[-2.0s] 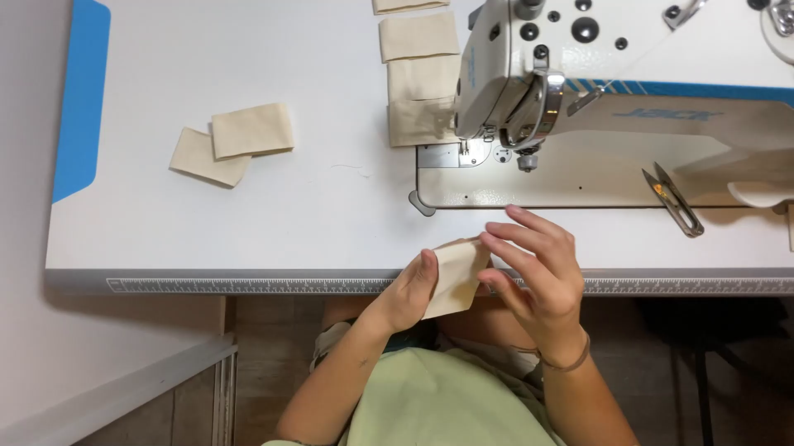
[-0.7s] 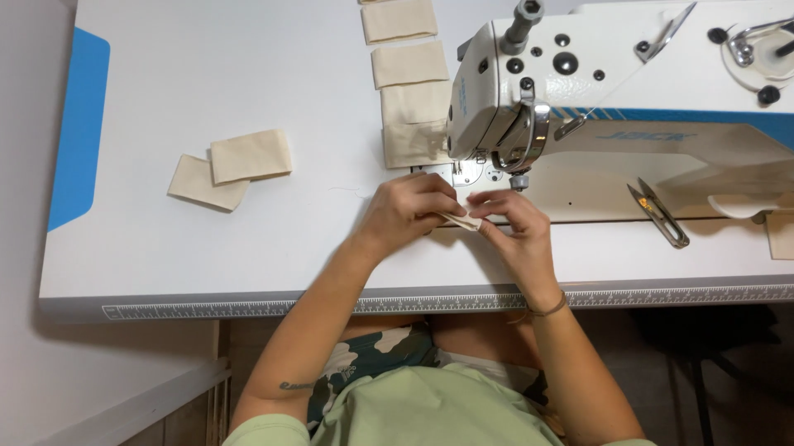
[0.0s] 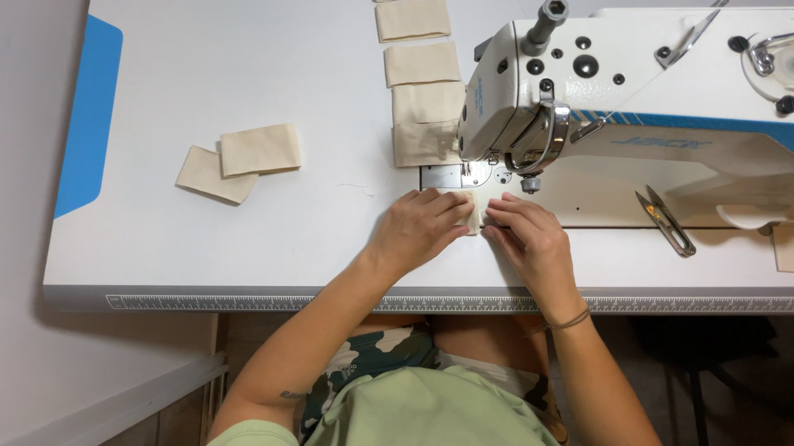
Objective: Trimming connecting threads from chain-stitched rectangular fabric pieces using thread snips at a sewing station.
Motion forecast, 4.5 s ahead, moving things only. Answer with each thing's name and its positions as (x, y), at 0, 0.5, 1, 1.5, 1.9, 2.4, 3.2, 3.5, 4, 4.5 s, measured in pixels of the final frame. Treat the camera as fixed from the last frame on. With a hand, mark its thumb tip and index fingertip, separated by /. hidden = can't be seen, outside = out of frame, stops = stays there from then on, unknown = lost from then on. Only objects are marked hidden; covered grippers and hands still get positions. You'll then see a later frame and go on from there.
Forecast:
folded beige fabric piece: (449, 212) (447, 214) (444, 215) (435, 210) (432, 198) (434, 193) (432, 189) (432, 189) (432, 188) (432, 182)
left hand: (469, 229)/(469, 209) (470, 226)/(469, 213) (452, 218)/(435, 188) (452, 206)/(458, 198) (459, 202)/(462, 196) (458, 196)/(466, 190) (452, 197)/(467, 185) (452, 198)/(466, 185) (455, 194)/(465, 184) (452, 197)/(472, 180)
right hand: (487, 225)/(486, 213) (486, 242)/(475, 237) (476, 238)/(473, 223) (465, 221)/(469, 205) (464, 208)/(467, 199) (468, 200)/(469, 193) (465, 198)/(466, 189) stops

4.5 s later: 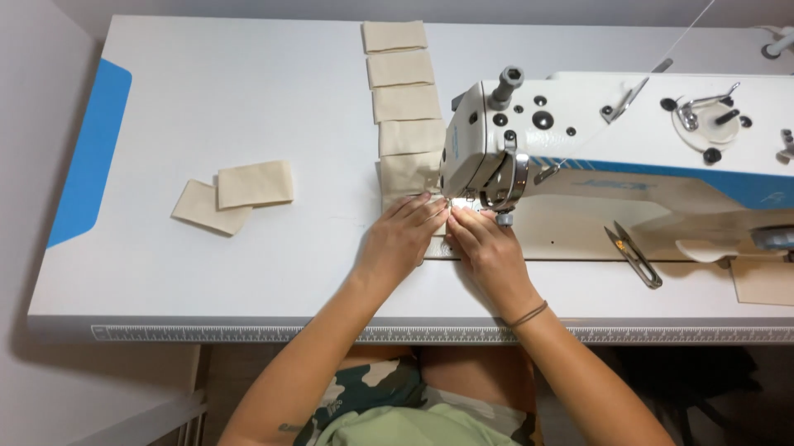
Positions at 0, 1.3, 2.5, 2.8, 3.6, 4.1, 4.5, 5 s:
folded beige fabric piece: (414, 214) (413, 199) (411, 194) (412, 194) (409, 192) (407, 188) stops
white sewing machine reverse lever: (705, 250) (678, 237) (695, 232) (695, 232) (694, 238) (692, 237) (690, 236) (676, 241)
left hand: (433, 229)/(451, 213) (434, 226)/(443, 214) (427, 219)/(442, 214) (429, 215)/(441, 209) (417, 232)/(439, 211) (421, 225)/(437, 208) (416, 218)/(434, 204) (423, 219)/(436, 206)
right hand: (447, 233)/(444, 217) (652, 254)/(655, 245) (443, 253)/(446, 232) (442, 256)/(454, 237) (669, 250)/(699, 243) (649, 251)/(683, 242) (650, 251)/(681, 243) (654, 251)/(660, 248)

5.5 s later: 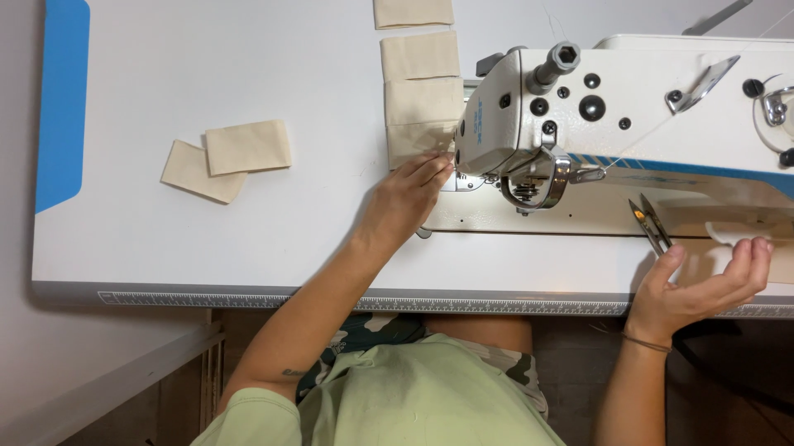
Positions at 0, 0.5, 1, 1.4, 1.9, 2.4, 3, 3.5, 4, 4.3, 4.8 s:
folded beige fabric piece: (248, 147) (248, 147) (248, 147) (275, 159) (236, 161) (236, 161) (236, 161) (383, 209) (461, 231) (454, 235) (463, 264)
folded beige fabric piece: (202, 173) (202, 173) (202, 173) (220, 182) (217, 194) stops
left hand: (428, 180)/(448, 166) (390, 247)/(388, 221) (275, 200)/(257, 195) (286, 169)/(290, 148) (389, 188)/(373, 151) (360, 259)/(326, 201) (266, 232)/(239, 183) (383, 220)/(388, 207) (435, 233)/(411, 193) (424, 222)/(415, 192) (481, 258)/(468, 257)
right hand: (686, 248)/(743, 240) (408, 241)/(431, 194) (365, 247)/(353, 233) (352, 232)/(362, 184) (493, 237)/(491, 233) (640, 248)/(654, 233) outside/(298, 428) (461, 250)/(444, 221) (476, 240)/(490, 224) (491, 235)/(490, 223) (476, 262)/(484, 241)

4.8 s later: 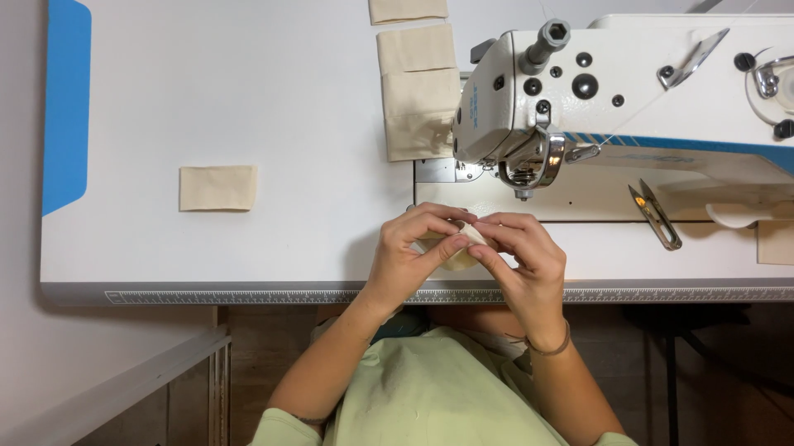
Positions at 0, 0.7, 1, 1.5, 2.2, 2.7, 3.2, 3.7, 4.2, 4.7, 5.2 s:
folded beige fabric piece: (457, 244) (447, 221) (438, 192) (429, 182) (425, 184) (422, 177) stops
left hand: (476, 241)/(463, 240) (469, 194)/(449, 192) (467, 179)/(453, 177) (457, 204)/(466, 183) (457, 191)/(463, 181) (458, 186)/(463, 176) (455, 182)/(461, 173) (454, 184)/(458, 178) (448, 186)/(462, 181) (451, 188)/(464, 181) (439, 185)/(458, 178)
right hand: (471, 245)/(479, 224) (471, 215)/(475, 201) (473, 203)/(472, 198) (462, 206)/(463, 201) (461, 202)/(463, 194) (461, 198)/(461, 186) (459, 195)/(459, 183) (462, 209)/(461, 194) (462, 210)/(464, 193) (462, 211)/(464, 193) (690, 219)/(725, 212)

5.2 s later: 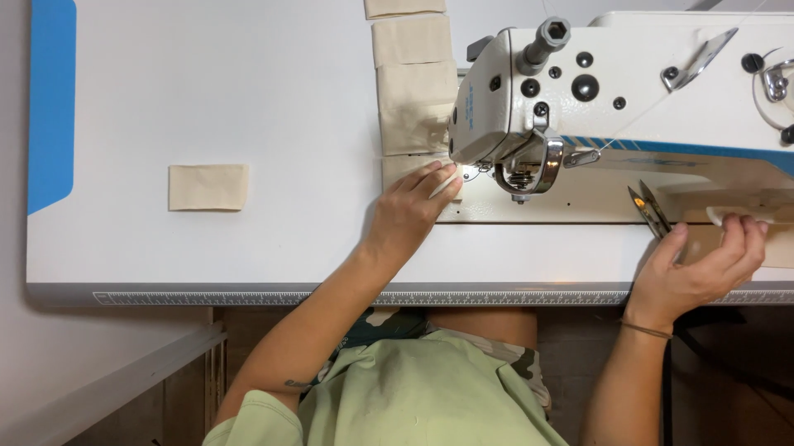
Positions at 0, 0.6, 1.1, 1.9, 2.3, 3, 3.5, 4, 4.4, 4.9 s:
folded beige fabric piece: (421, 177) (418, 173) (419, 174) (418, 167) (417, 162) (416, 155) (416, 151) (411, 144) stops
white sewing machine reverse lever: (737, 216) (733, 215) (710, 214) (733, 216) (733, 216) (733, 216) (733, 216) (728, 216) (705, 218) (726, 214)
left hand: (436, 186)/(456, 180) (435, 187)/(454, 176) (441, 187)/(455, 176) (440, 182)/(453, 176) (438, 173)/(446, 161) (444, 178)/(452, 174) (439, 176)/(451, 168) (425, 180)/(442, 163) stops
right hand: (692, 224)/(729, 218) (683, 224)/(722, 216) (696, 227)/(693, 214) (503, 227)/(507, 202) (461, 209)/(451, 186) (455, 218)/(458, 186) (456, 213)/(456, 170) (681, 229)/(714, 218) (681, 232)/(678, 224) (670, 232)/(712, 219)

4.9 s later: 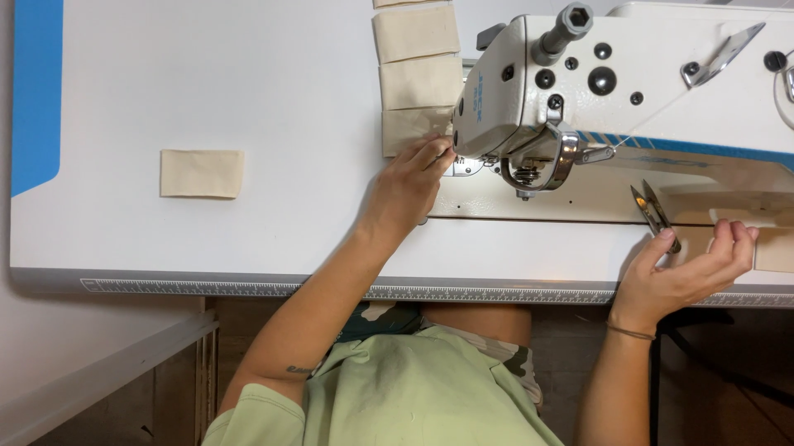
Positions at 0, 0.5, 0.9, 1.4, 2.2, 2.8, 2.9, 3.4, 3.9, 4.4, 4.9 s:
folded beige fabric piece: (202, 173) (202, 173) (332, 208) (472, 251) (479, 263) (471, 268) (469, 268) (436, 239) (430, 202) (424, 193) (424, 183)
left hand: (426, 171)/(447, 154) (329, 143)/(327, 121) (366, 230)/(370, 214) (460, 263)/(441, 228) (471, 275)/(454, 262) (473, 277)/(453, 270) (469, 272)/(444, 273) (453, 206)/(435, 203) (457, 193)/(462, 191) (454, 203)/(462, 178) (457, 186)/(461, 167)
right hand: (679, 233)/(721, 222) (681, 253)/(708, 241) (573, 247)/(587, 234) (491, 250)/(497, 242) (496, 262)/(507, 258) (486, 267)/(497, 260) (485, 270)/(492, 260) (464, 225)/(469, 226) (466, 219)/(467, 212) (466, 200)/(458, 189) (466, 192)/(462, 179)

